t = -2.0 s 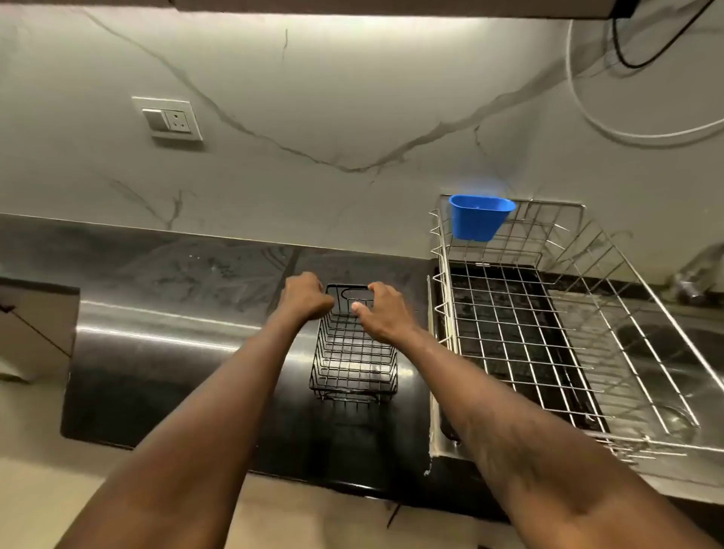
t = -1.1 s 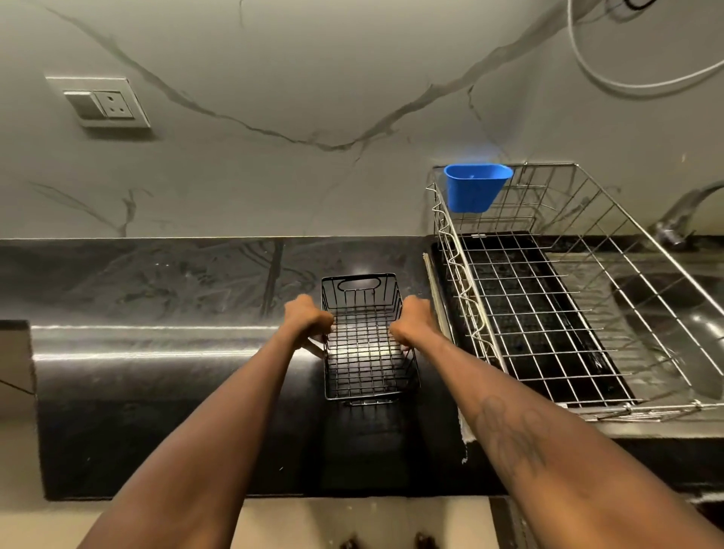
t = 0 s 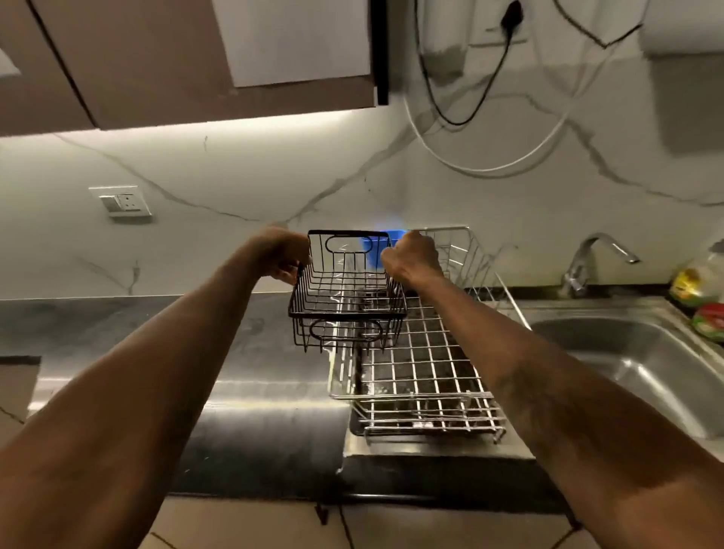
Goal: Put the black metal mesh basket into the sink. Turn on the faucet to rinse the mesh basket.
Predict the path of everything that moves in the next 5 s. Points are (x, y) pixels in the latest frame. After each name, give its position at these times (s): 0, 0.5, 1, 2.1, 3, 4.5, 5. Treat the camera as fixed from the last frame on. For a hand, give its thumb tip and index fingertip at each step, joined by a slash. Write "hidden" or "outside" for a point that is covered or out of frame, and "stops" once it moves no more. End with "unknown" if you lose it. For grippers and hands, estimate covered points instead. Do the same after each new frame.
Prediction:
black wire mesh basket: (348, 292) (525, 290) (610, 305) (624, 370) (614, 385) (609, 399) (611, 401)
left hand: (305, 260)/(304, 262) (477, 251)/(474, 254) (563, 270)/(560, 271) (579, 358)/(577, 355) (589, 316)/(588, 325) (566, 372)/(563, 369) (569, 373)/(564, 368)
right hand: (393, 252)/(399, 261) (582, 255)/(587, 262) (651, 268)/(655, 266) (658, 361)/(657, 358) (628, 360)/(625, 356) (576, 351)/(570, 353) (582, 352)/(571, 352)

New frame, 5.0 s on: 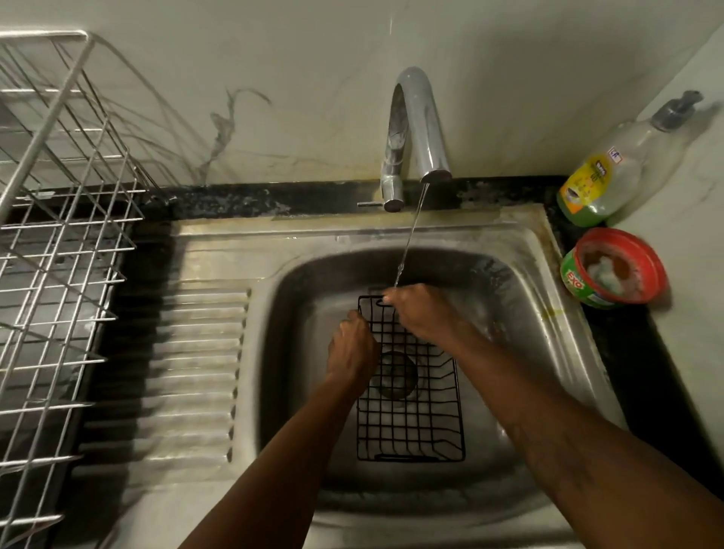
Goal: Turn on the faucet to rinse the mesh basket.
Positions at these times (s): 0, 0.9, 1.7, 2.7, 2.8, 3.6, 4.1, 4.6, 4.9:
black wire mesh basket: (408, 379) (412, 391) (404, 381) (415, 382) (420, 376) (406, 344) (389, 342) (403, 351) (413, 347)
left hand: (365, 335)/(363, 325) (365, 345)/(366, 334) (357, 337)/(357, 324) (371, 311)/(374, 308) (365, 312)/(369, 314) (344, 324)/(345, 320) (324, 329)/(325, 326) (337, 329)/(339, 328) (349, 320)/(350, 325)
right hand: (395, 299)/(384, 295) (398, 313)/(394, 300) (394, 300)/(378, 288) (384, 301)/(371, 280) (388, 299)/(373, 279) (400, 307)/(385, 288) (439, 304)/(423, 288) (390, 303)/(378, 295) (391, 308)/(378, 300)

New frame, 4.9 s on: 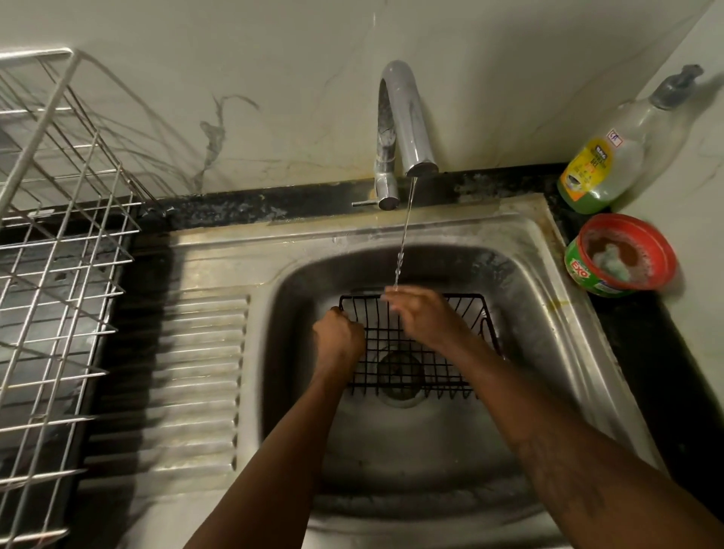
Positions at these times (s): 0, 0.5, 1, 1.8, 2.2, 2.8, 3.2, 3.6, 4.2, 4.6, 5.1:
black wire mesh basket: (416, 345) (408, 338) (417, 342) (404, 338) (397, 343) (405, 341) (420, 340) (400, 338) (391, 334) (390, 360) (403, 386)
left hand: (350, 321)/(352, 327) (341, 320)/(345, 327) (344, 323)/(347, 329) (342, 321)/(340, 328) (327, 329)/(333, 336) (336, 326)/(336, 328) (347, 320)/(348, 325) (333, 333)/(337, 336) (340, 309)/(331, 296) (362, 311)/(355, 316) (378, 302)/(366, 313)
right hand: (393, 307)/(379, 300) (409, 315)/(427, 306) (374, 320)/(370, 313) (371, 319)/(378, 317) (379, 326)/(379, 322) (372, 323)/(367, 318) (358, 316)/(363, 320) (391, 312)/(407, 313) (387, 297)/(398, 300) (369, 315)/(374, 328) (372, 332)/(376, 340)

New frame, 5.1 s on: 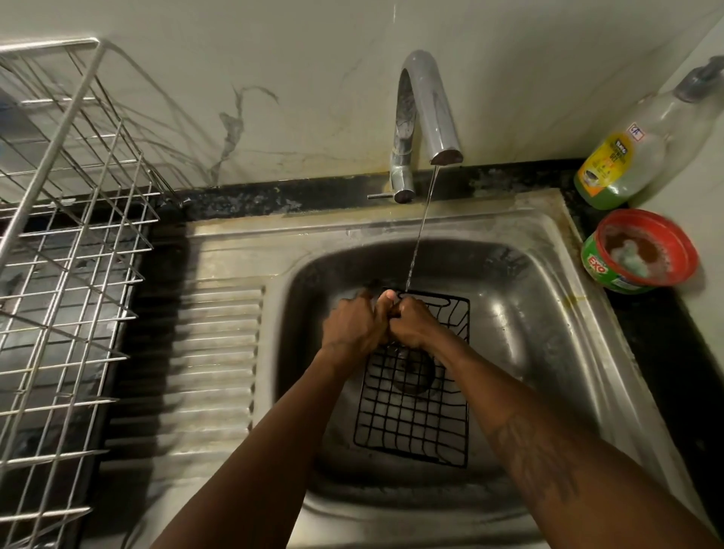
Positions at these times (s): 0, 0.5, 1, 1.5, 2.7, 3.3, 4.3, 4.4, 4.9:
black wire mesh basket: (415, 379) (420, 382) (423, 372) (423, 377) (417, 364) (424, 370) (416, 374) stops
left hand: (391, 295)/(378, 307) (385, 315)/(386, 318) (380, 313)/(385, 320) (376, 313)/(380, 319) (377, 303)/(373, 307) (380, 316)/(377, 324) (376, 316)/(373, 325) (367, 318)/(367, 326) (367, 318)/(371, 327)
right hand: (384, 326)/(388, 334) (379, 298)/(371, 295) (384, 303)/(369, 287) (380, 304)/(374, 297) (382, 317)/(378, 294) (389, 328)/(388, 328) (382, 308)/(383, 303) (385, 310)/(386, 303) (392, 317)/(390, 315)

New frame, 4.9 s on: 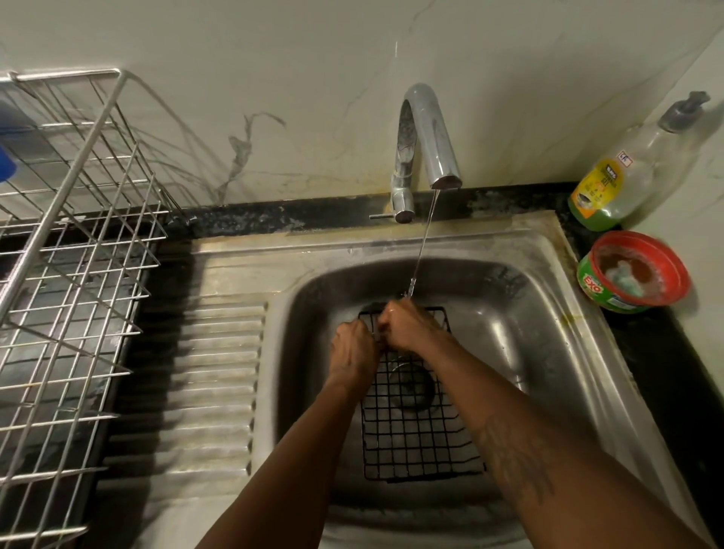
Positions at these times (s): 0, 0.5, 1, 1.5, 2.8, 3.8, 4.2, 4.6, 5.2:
black wire mesh basket: (416, 394) (416, 385) (414, 380) (421, 389) (432, 365) (424, 363) (419, 363) (446, 363) (436, 355)
left hand: (367, 335)/(372, 344) (360, 328)/(363, 335) (362, 340)/(367, 345) (390, 315)/(388, 314) (351, 326)/(359, 333) (346, 327)/(352, 335) (345, 322)/(351, 333) (371, 323)/(375, 332) (358, 319)/(363, 330)
right hand: (392, 334)/(391, 332) (402, 333)/(397, 323) (410, 304)/(412, 293) (395, 311)/(391, 303) (391, 321)/(375, 312) (422, 313)/(429, 325) (424, 316)/(423, 319) (384, 317)/(378, 313) (380, 336)/(379, 340)

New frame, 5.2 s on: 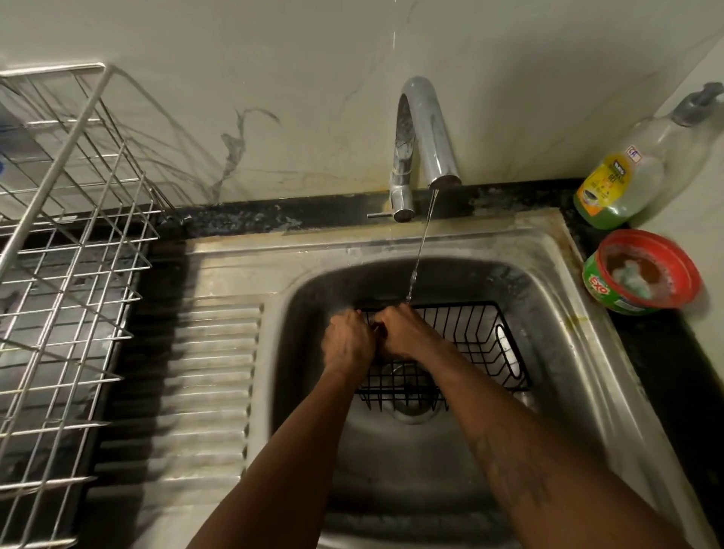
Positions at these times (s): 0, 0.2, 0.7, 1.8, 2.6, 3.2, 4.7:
black wire mesh basket: (436, 357) (407, 353) (405, 353) (410, 366) (410, 401) (418, 391) (407, 387)
left hand: (357, 320)/(361, 331) (338, 322)/(343, 332) (334, 328)/(336, 334) (373, 338)/(370, 337) (370, 338)/(374, 343) (364, 335)/(370, 343) (361, 331)/(365, 332)
right hand: (379, 337)/(377, 341) (414, 330)/(421, 327) (412, 334)/(415, 325) (429, 308)/(440, 291) (419, 316)/(402, 301) (430, 319)/(420, 304) (427, 312)/(407, 292)

